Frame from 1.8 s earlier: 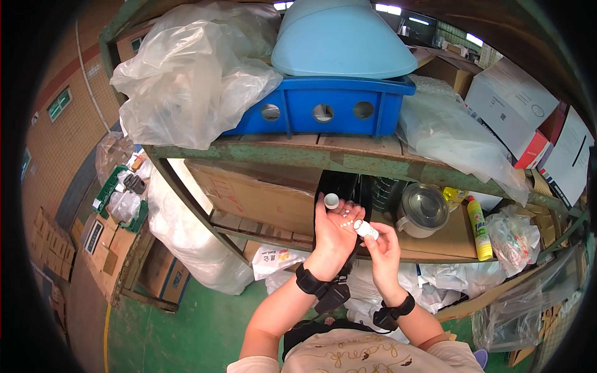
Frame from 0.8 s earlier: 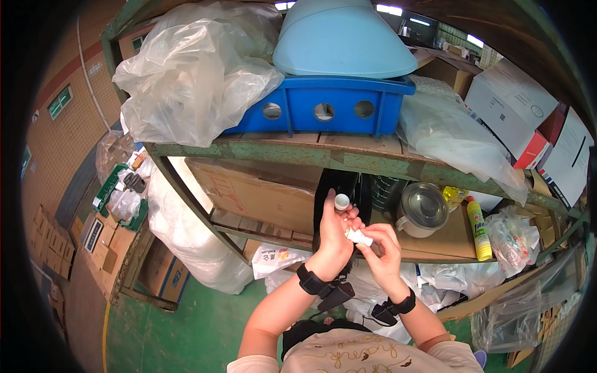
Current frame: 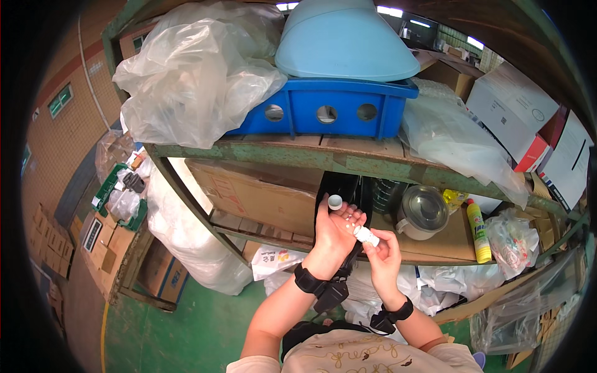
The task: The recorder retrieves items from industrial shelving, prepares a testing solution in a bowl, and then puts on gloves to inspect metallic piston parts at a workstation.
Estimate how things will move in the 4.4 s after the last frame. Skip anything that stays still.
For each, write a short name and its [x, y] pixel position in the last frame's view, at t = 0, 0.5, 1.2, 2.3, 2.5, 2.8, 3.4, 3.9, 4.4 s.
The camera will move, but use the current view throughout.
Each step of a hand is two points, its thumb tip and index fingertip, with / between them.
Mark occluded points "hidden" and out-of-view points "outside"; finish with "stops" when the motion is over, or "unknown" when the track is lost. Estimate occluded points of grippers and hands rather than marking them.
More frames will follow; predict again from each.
small white pill bottle: [367, 236] [364, 233] [368, 235] [367, 239] [368, 238] [367, 241] [369, 240] [381, 233] [381, 223]
white bottle cap: [335, 202] [347, 204] [342, 205] [345, 208] [344, 207] [343, 205] [349, 207] [347, 206] [370, 216]
left hand: [325, 195]/[342, 209] [331, 194]/[351, 210] [330, 194]/[348, 211] [334, 197]/[349, 215] [333, 196]/[348, 214] [332, 194]/[348, 213] [338, 196]/[352, 216] [338, 193]/[350, 213] [365, 203]/[363, 215]
right hand: [365, 245]/[372, 232] [360, 240]/[369, 229] [366, 244]/[374, 231] [365, 248]/[373, 236] [366, 247]/[373, 235] [365, 250]/[372, 238] [371, 247]/[373, 233] [389, 237]/[383, 225] [375, 229]/[386, 217]

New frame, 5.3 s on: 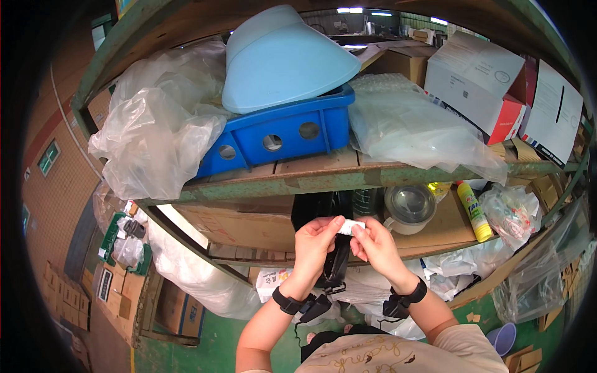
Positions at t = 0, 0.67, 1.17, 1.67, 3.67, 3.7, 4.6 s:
black handbag: [319, 210] [319, 210] [321, 240] [321, 238] [283, 223] [285, 222] [314, 223]
left hand: [339, 217]/[340, 220] [294, 245]/[305, 248] [297, 266]/[307, 269] [280, 273]/[290, 275] [238, 301]/[251, 303] [240, 300]/[254, 302] [246, 293]/[258, 296]
right hand: [354, 229]/[350, 228] [336, 221]/[335, 206] [342, 225]/[347, 218] [339, 223]/[349, 200] [290, 202]/[292, 189] [292, 211]/[295, 194] [320, 186]/[310, 177]

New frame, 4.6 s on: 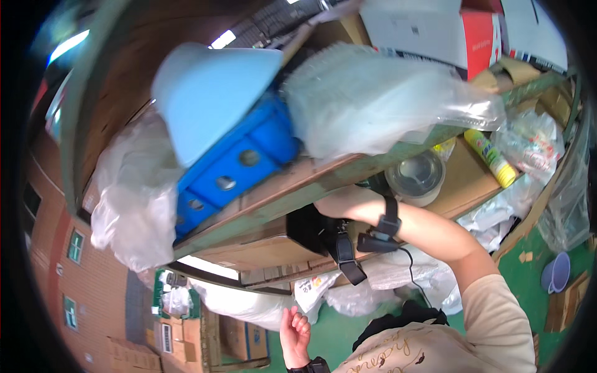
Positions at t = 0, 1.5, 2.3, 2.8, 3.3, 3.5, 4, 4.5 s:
black handbag: [317, 229] [324, 224] [335, 204] [331, 216] [343, 238] [351, 236] hidden hidden
left hand: [283, 310]/[294, 310] [298, 315]/[309, 313] [332, 229]/[345, 228] [323, 256]/[336, 254] [306, 309]/[316, 305] [296, 334]/[304, 331] outside unknown
right hand: [311, 190]/[299, 184] [307, 207]/[311, 193] [318, 177]/[314, 172] [310, 190]/[312, 178] [315, 223]/[302, 214] [327, 205]/[316, 197] [292, 359]/[288, 351] outside

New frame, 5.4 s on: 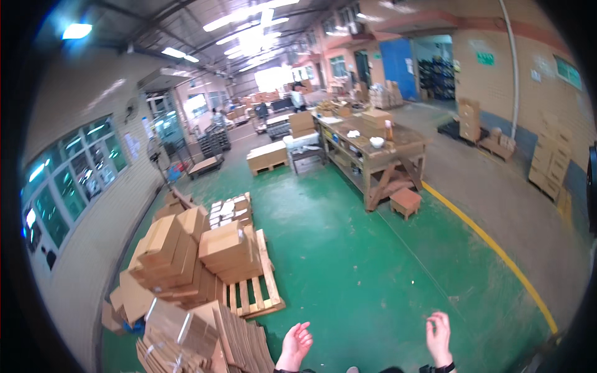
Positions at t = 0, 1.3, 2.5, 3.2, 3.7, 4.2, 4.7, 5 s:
metal spoon: hidden [371, 123] [378, 135] [388, 120] [387, 121] [389, 124] stops
left hand: [297, 324]/[307, 324] [322, 169]/[325, 168] [339, 151]/[342, 149] stops
right hand: [430, 324]/[431, 321] [389, 161]/[390, 159] [387, 152]/[387, 152] [395, 134]/[393, 136] stops

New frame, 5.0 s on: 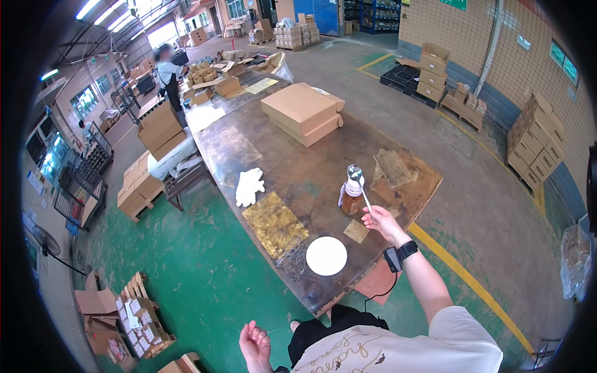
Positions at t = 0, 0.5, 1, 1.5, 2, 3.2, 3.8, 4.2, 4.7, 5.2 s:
small white pills: hidden hidden hidden hidden hidden [269, 299] [264, 304] [262, 308] [257, 312] hidden
metal spoon: [362, 191] [348, 222] [343, 222] stops
right hand: [371, 209]/[364, 210] [363, 233]/[358, 237] [357, 234]/[354, 237] [345, 245]/[348, 245] [348, 251]/[348, 249] [348, 248]/[348, 246] [347, 248]/[347, 246] [346, 248]/[346, 247] [347, 248]/[347, 248] [344, 243]/[342, 241]

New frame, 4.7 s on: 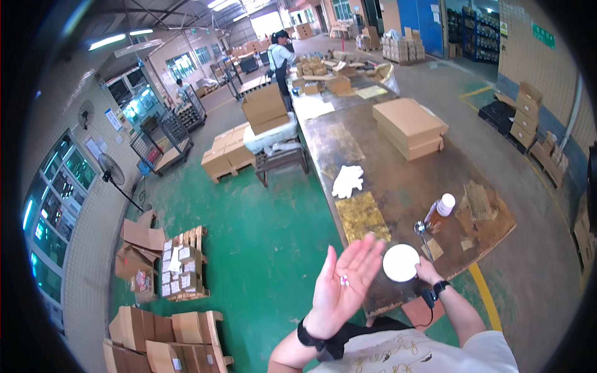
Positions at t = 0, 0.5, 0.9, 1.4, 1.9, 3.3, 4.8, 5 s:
white bowl: [401, 263] [400, 258] [407, 247] [404, 255] [425, 260] [418, 260] hidden hidden
left hand: [324, 251]/[354, 241] [297, 364]/outside unknown
right hand: [415, 264]/[415, 264] [414, 259]/[413, 256] [402, 228]/[401, 223] [419, 255]/[417, 251] [440, 261]/[437, 259] [422, 271]/[421, 273] [360, 372]/[360, 369] [365, 372]/[363, 368]

